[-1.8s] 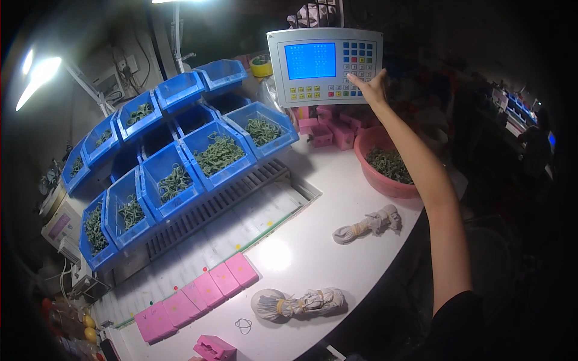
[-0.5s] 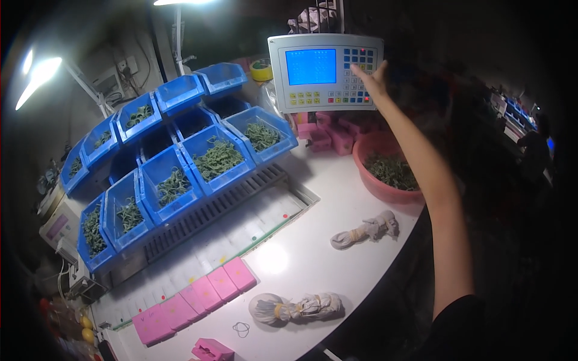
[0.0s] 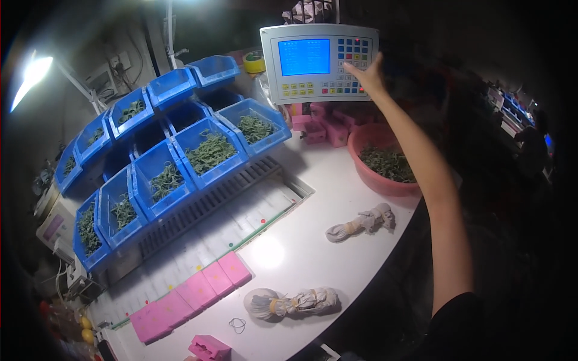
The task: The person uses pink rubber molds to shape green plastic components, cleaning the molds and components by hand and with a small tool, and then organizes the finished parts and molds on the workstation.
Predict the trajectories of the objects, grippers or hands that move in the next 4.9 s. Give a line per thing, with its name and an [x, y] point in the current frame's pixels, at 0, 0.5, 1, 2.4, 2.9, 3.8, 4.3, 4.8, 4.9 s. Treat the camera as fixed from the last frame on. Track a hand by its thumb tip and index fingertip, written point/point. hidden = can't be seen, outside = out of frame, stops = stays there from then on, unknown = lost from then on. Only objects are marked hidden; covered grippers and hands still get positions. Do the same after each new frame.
pink rubber mold with yellow cavity: [210, 348] [210, 348] [210, 348] [210, 348] [215, 343] [229, 342] stops
small pink and yellow mold insert: hidden outside outside [261, 295] [263, 291] [259, 330] stops
large tied cloth powder pouch: [291, 302] [291, 302] [291, 302] [291, 302] [291, 302] [291, 302] [291, 302] [296, 300] [267, 317]
left hand: outside/[198, 360] outside/[198, 360] outside [212, 350]/[187, 339] [213, 344]/[195, 331] [222, 342]/[208, 325] [249, 354]/[211, 334] [250, 356]/[206, 327] [250, 356]/[203, 326]
right hand: [344, 66]/[371, 52] [365, 82]/[372, 83] [278, 287]/[263, 281] [270, 309]/[249, 294] [271, 309]/[257, 291] [243, 339]/[226, 321] [213, 318]/[219, 318] [308, 302]/[261, 286] [281, 313]/[232, 304]

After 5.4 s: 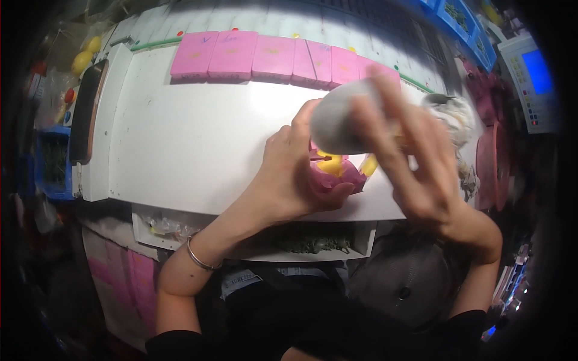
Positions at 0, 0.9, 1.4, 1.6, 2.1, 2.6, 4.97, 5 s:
pink rubber mold with yellow cavity: [334, 170] [331, 155] [335, 157] [332, 157] [333, 162] [332, 164] [324, 168] [325, 168]
large tied cloth powder pouch: [388, 122] [422, 151] [441, 164] stops
small tied cloth powder pouch: [467, 179] [467, 179] [464, 163] [459, 137] [361, 149] [353, 150] [456, 159] [456, 159]
left hand: [347, 189]/[324, 105] [339, 189]/[336, 111] [338, 192]/[339, 113] [338, 189]/[334, 113] [345, 190]/[338, 114] [337, 193]/[345, 116] [320, 195]/[334, 137] [317, 196]/[332, 138]
right hand: [378, 145]/[362, 106] [411, 165]/[400, 127] [466, 166]/[466, 145] [454, 147]/[451, 117] [369, 174]/[344, 149] [370, 181]/[343, 155] [376, 194]/[370, 160] [376, 194]/[371, 158]

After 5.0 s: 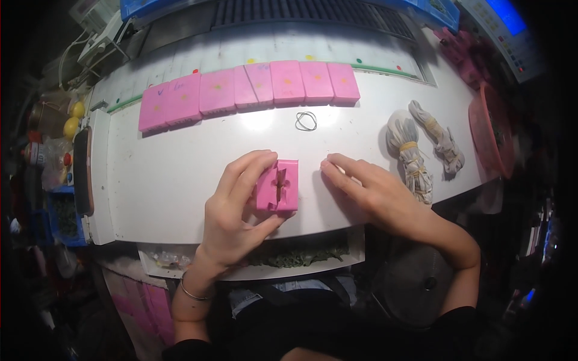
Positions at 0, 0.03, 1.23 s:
left hand: [285, 211]/[275, 156] [282, 213]/[275, 157] [281, 218]/[264, 156]
right hand: [352, 197]/[332, 165] [351, 197]/[333, 163] [289, 208]/[283, 132]

